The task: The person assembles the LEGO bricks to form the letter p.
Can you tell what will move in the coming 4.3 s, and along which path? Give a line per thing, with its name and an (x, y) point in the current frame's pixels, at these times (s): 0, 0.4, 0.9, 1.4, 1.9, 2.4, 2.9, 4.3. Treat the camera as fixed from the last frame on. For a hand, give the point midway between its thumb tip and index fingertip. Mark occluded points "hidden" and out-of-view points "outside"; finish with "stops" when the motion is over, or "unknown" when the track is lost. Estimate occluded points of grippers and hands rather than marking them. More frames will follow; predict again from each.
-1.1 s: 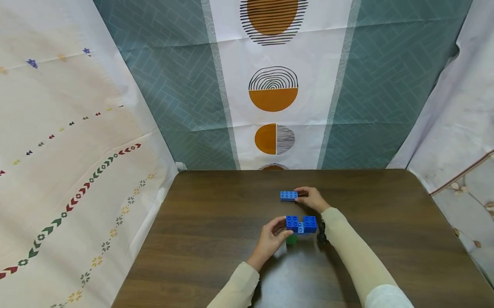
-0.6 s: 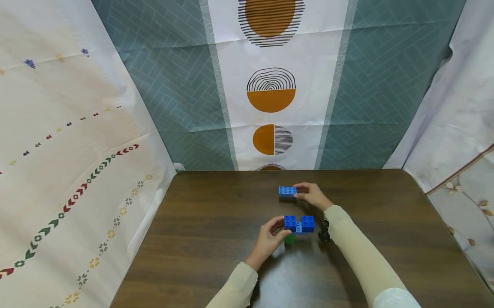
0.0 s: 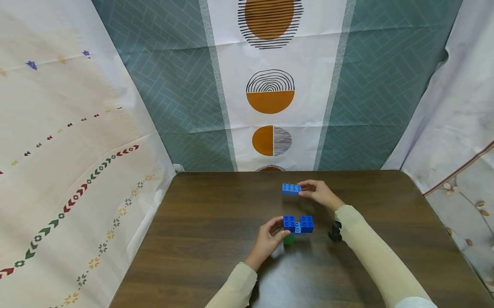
light blue 2x4 LEGO brick: (292, 189) (293, 190) (294, 194) (295, 202) (295, 210) (296, 215) stops
right hand: (296, 189) (299, 190) (301, 194) (302, 202) (302, 211) (303, 216) (302, 218) (294, 220)

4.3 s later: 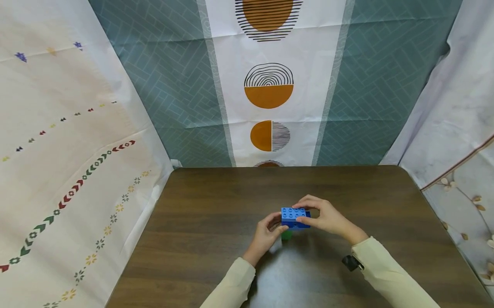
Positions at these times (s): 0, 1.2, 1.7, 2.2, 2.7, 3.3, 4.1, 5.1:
light blue 2x4 LEGO brick: (293, 214) (293, 215) (293, 216) (294, 216) (290, 210) (285, 201) (282, 199) (281, 202)
blue and green LEGO assembly: (293, 227) (293, 227) (293, 226) (294, 228) (290, 225) (285, 221) (282, 219) (281, 220)
left hand: (284, 220) (284, 221) (285, 221) (281, 224) (278, 219) (274, 214) stops
right hand: (292, 216) (291, 216) (303, 215) (309, 220) (306, 216) (300, 208) (294, 208) (292, 211)

